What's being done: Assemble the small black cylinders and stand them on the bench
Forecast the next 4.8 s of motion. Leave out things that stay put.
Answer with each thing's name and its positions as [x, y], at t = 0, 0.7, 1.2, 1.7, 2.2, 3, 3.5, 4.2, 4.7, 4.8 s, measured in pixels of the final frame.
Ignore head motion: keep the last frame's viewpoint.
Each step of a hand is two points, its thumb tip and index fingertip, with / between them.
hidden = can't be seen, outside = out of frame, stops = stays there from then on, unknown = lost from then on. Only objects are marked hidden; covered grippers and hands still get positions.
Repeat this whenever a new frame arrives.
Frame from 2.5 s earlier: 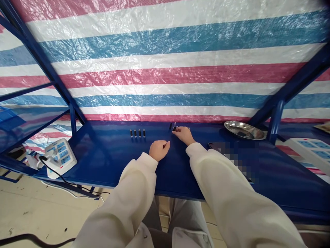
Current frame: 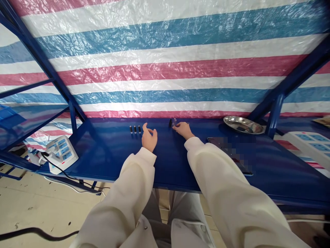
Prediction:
small black cylinder: hidden [148, 130] [159, 132] [160, 132] [162, 133] [162, 133] [160, 131] [163, 134] [162, 137] [162, 137]
left hand: [155, 130]/[149, 124] [153, 131]/[148, 125] [165, 128]/[163, 131] [164, 132]/[163, 132] [161, 129]/[160, 138] [161, 128]/[159, 138] [159, 127]/[158, 128] [165, 132]/[163, 133] [161, 132]/[161, 133] [159, 131]/[160, 133]
right hand: [173, 127]/[176, 127] [170, 131]/[170, 135] [168, 127]/[169, 137] [169, 127]/[171, 137] [168, 127]/[171, 137] [170, 128]/[170, 132] [166, 133]/[165, 133] [163, 135]/[162, 135] [162, 139]/[161, 138] [162, 138]/[162, 137]

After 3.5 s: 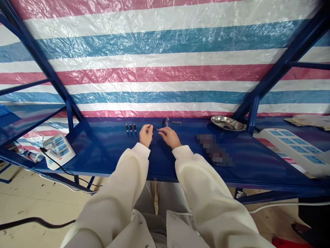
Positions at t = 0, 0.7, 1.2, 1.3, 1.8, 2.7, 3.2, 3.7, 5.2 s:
small black cylinder: [154, 129] [156, 131] [156, 135] [156, 134] [167, 126] [165, 125] [164, 125] [164, 125] hidden
small black cylinder: [135, 127] [135, 127] [135, 127] [135, 127] [135, 127] [135, 127] [135, 127] hidden [155, 131]
small clear cap: [158, 130] hidden hidden hidden [169, 126] [167, 124] [168, 124] hidden hidden
left hand: [153, 125]/[152, 127] [158, 130]/[156, 131] [155, 130]/[155, 131] [153, 129]/[154, 131] [155, 131]/[154, 132] [158, 133]/[158, 136] [158, 133]/[158, 136] [145, 130]/[135, 121] [157, 130]/[157, 131]
right hand: [159, 131]/[158, 131] [157, 133]/[156, 133] [156, 136]/[155, 136] [156, 136]/[155, 135] [167, 128]/[168, 129] [165, 127]/[166, 128] [168, 128]/[168, 128] [168, 129]/[170, 128] [163, 128]/[161, 135]

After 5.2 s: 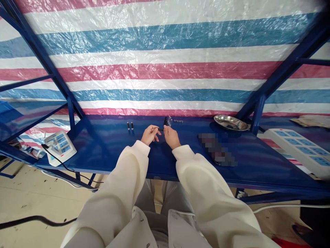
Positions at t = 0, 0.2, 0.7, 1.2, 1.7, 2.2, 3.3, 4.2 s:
small black cylinder: [156, 130] [159, 130] [157, 130] [154, 129] [151, 129] [156, 131] [165, 125] [165, 125]
small clear cap: hidden hidden hidden [159, 129] [158, 128] [158, 131] [167, 125] [170, 126]
left hand: [159, 128]/[158, 129] [156, 128]/[157, 132] [154, 125]/[153, 135] [150, 123]/[150, 132] [149, 122]/[146, 132] [156, 125]/[152, 134] [158, 126]/[155, 136] [157, 127]/[154, 136]
right hand: [164, 126]/[163, 133] [163, 127]/[162, 133] [162, 127]/[160, 134] [161, 128]/[159, 129] [160, 131]/[159, 131] [155, 134]/[156, 135] [164, 127]/[164, 128] [168, 129]/[168, 130]

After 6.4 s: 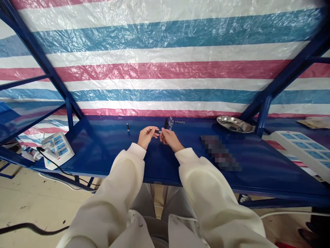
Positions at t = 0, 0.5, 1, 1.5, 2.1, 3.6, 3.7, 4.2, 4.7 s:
small black cylinder: [156, 131] [157, 132] [156, 132] [155, 133] [154, 131] [154, 134] [157, 133] [164, 126] [165, 126]
small clear cap: [160, 132] hidden hidden hidden [158, 133] [172, 132] [172, 131] stops
left hand: [157, 128]/[157, 129] [159, 130]/[157, 128] [153, 126]/[153, 135] [151, 127]/[152, 137] [150, 126]/[152, 134] [158, 136]/[157, 136] [160, 135]/[159, 135] [164, 129]/[164, 130] [165, 129]/[165, 130]
right hand: [160, 126]/[161, 136] [162, 126]/[163, 135] [161, 128]/[162, 136] [159, 130]/[160, 136] [158, 135]/[157, 135] [173, 132]/[171, 131] stops

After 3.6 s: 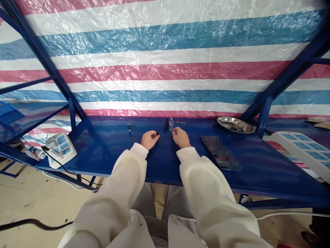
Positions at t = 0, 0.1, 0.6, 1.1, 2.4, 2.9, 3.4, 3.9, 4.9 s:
small black cylinder: [155, 134] [158, 133] [165, 126] [166, 126] [166, 128] hidden hidden hidden hidden
small black cylinder: [129, 127] [129, 127] [129, 127] [129, 127] [129, 127] [133, 126] [149, 130] [152, 133] [155, 135]
small clear cap: hidden hidden hidden hidden hidden hidden hidden [156, 133] [171, 134]
left hand: [159, 136]/[158, 136] [161, 135]/[160, 135] [165, 129]/[165, 130] [166, 129]/[166, 130] [139, 127]/[120, 126] [138, 124]/[131, 125] [153, 126]/[149, 129] [154, 127]/[152, 128] [159, 137]/[157, 137]
right hand: [174, 132]/[172, 131] [173, 131]/[172, 131] [172, 131]/[172, 132] [172, 131]/[172, 132] [173, 133]/[174, 135] [163, 132]/[166, 141] [158, 132]/[156, 135] [156, 134]/[157, 136] [170, 137]/[169, 137]

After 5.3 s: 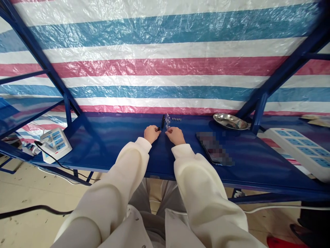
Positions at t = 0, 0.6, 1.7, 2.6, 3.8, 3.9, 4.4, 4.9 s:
small black cylinder: [158, 130] [161, 129] [158, 128] [158, 127] [153, 129] [152, 129] [128, 124] [128, 125]
small clear cap: [168, 130] [168, 129] [168, 130] [164, 129] [158, 130] [156, 130] hidden hidden
left hand: [161, 132]/[160, 132] [165, 133]/[161, 132] [156, 129]/[157, 128] [156, 128]/[156, 128] [158, 131]/[156, 132] [156, 132]/[154, 133] [131, 127]/[130, 128] [129, 129]/[129, 129]
right hand: [167, 132]/[166, 133] [166, 133]/[167, 133] [167, 133]/[167, 134] [165, 134]/[165, 134] [157, 132]/[158, 134] [156, 133]/[155, 134] stops

